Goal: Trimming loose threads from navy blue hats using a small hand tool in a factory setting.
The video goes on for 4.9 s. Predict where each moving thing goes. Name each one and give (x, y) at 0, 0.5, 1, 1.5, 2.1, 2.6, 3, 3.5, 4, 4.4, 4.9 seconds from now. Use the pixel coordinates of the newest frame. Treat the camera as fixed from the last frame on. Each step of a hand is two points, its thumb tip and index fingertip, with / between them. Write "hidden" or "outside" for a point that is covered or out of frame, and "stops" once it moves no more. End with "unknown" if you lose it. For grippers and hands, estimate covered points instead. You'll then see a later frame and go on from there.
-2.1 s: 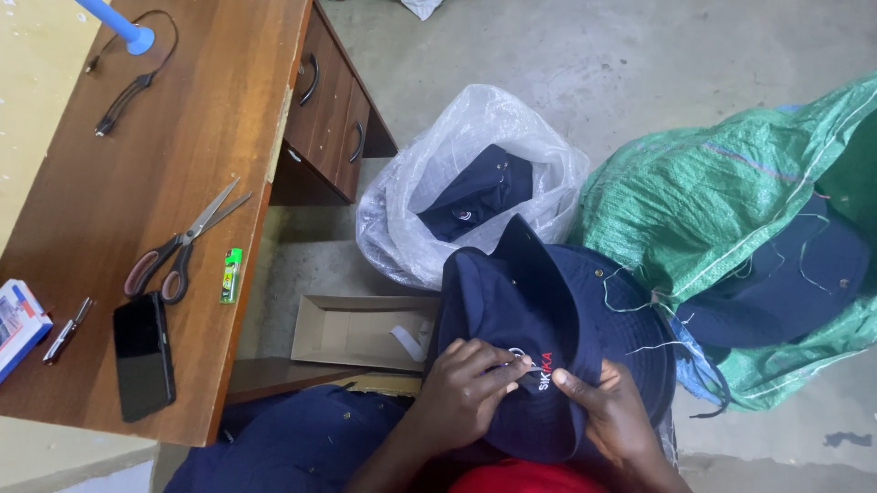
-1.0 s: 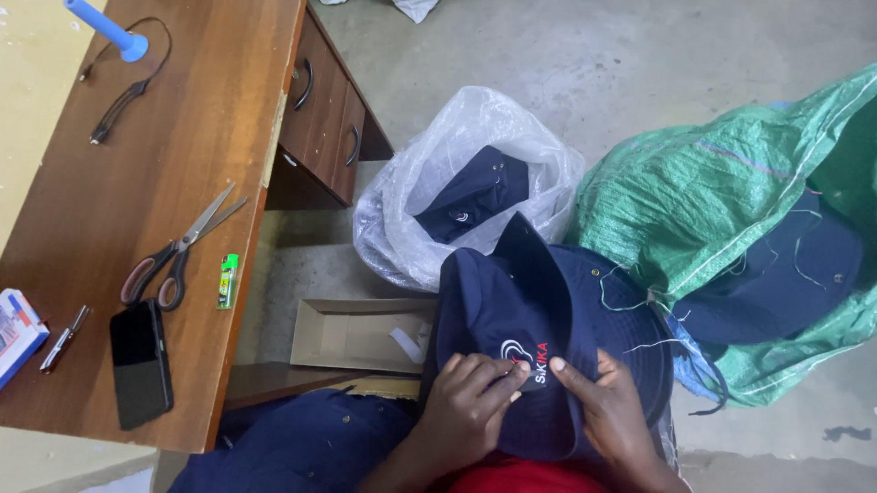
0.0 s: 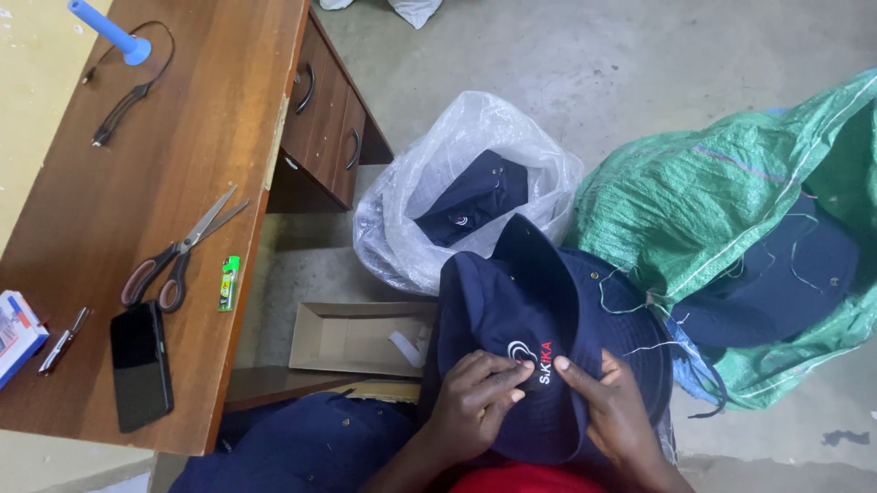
right hand: (556, 362)/(552, 343) (559, 366)/(559, 341) (555, 368)/(557, 348) (557, 361)/(558, 349) (559, 360)/(558, 356) (559, 358)/(561, 360) (559, 356)/(572, 371) (559, 358)/(561, 359) (560, 357)/(566, 367) (562, 356)/(563, 360) (562, 355)/(567, 366)

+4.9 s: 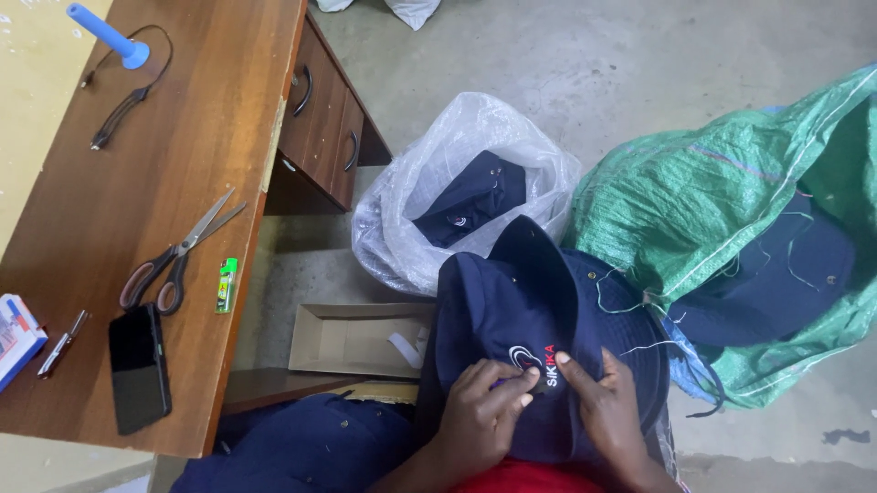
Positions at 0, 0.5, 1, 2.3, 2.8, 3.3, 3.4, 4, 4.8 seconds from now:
small purple seam ripper: (500, 383) (498, 386) (500, 388) hidden hidden hidden (445, 347) (497, 403) (493, 384)
left hand: (523, 395)/(535, 372) (522, 396)/(536, 373) (522, 387)/(538, 375) (454, 350)/(469, 323) (483, 389)/(498, 380) (492, 379)/(501, 340) (461, 356)/(461, 318) (545, 419)/(539, 376) (532, 402)/(537, 365)
right hand: (559, 356)/(564, 367) (558, 356)/(567, 371) (561, 358)/(563, 364) (548, 376)/(551, 340) (536, 377)/(532, 341) (535, 376)/(534, 346) (534, 376)/(535, 345) (551, 389)/(561, 355) (547, 390)/(551, 358)

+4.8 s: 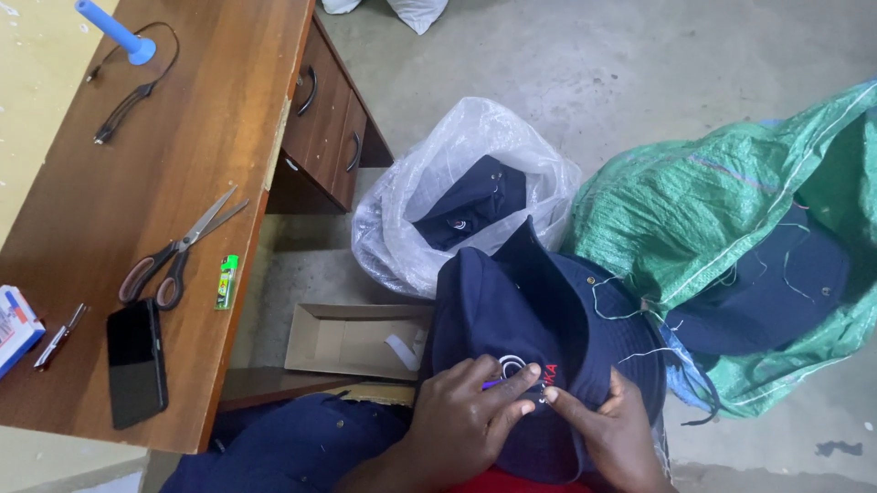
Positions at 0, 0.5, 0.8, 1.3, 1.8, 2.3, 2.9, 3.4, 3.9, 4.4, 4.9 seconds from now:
right hand: (546, 393)/(550, 361) (545, 391)/(549, 363) (545, 392)/(546, 365) (545, 390)/(549, 368) (547, 389)/(546, 361) (548, 388)/(546, 358) (547, 392)/(547, 364) (544, 391)/(546, 365) (560, 377)/(548, 355) (562, 382)/(561, 345) (563, 379)/(559, 348)

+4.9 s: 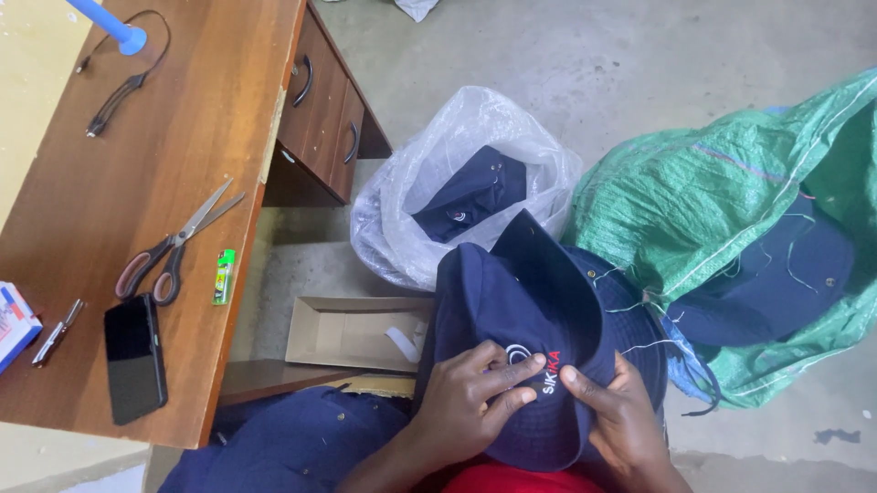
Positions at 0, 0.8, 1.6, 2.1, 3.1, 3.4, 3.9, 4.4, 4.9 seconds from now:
small purple seam ripper: hidden hidden hidden (493, 397) (496, 369) stops

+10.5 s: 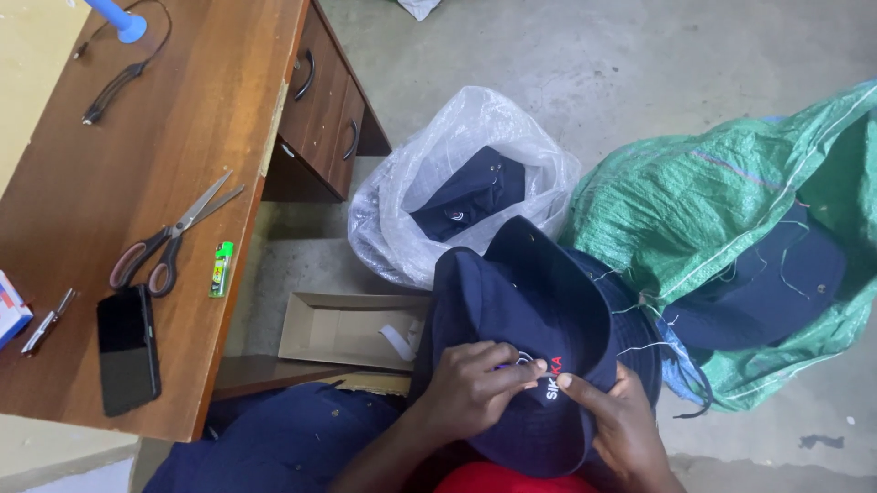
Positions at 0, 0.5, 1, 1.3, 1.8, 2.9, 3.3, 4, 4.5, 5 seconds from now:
navy bucket hat with embroidered logos: (519, 341) (500, 352) (219, 489) outside (270, 454) outside (497, 282) (488, 269) (517, 328) (532, 321)
small purple seam ripper: (513, 364) (496, 372) hidden hidden hidden (488, 456) (459, 406) (424, 345) (580, 417) (370, 358)
navy blue cap: hidden hidden hidden hidden hidden outside (229, 405) stops
left hand: (533, 376)/(542, 367) (530, 396)/(535, 375) outside/(527, 485) (481, 485)/(491, 455) (493, 353)/(487, 352) (523, 457)/(533, 453) (436, 322)/(440, 315) (440, 337)/(440, 335) (596, 417)/(621, 394) (397, 329)/(400, 312)
right hand: (560, 379)/(557, 354) (562, 392)/(548, 345) (327, 420)/(335, 395) outside/(323, 474) (522, 357)/(515, 358) (347, 388)/(337, 390) (615, 290)/(619, 297) (610, 285)/(630, 254) (597, 309)/(585, 301) (584, 326)/(572, 324)

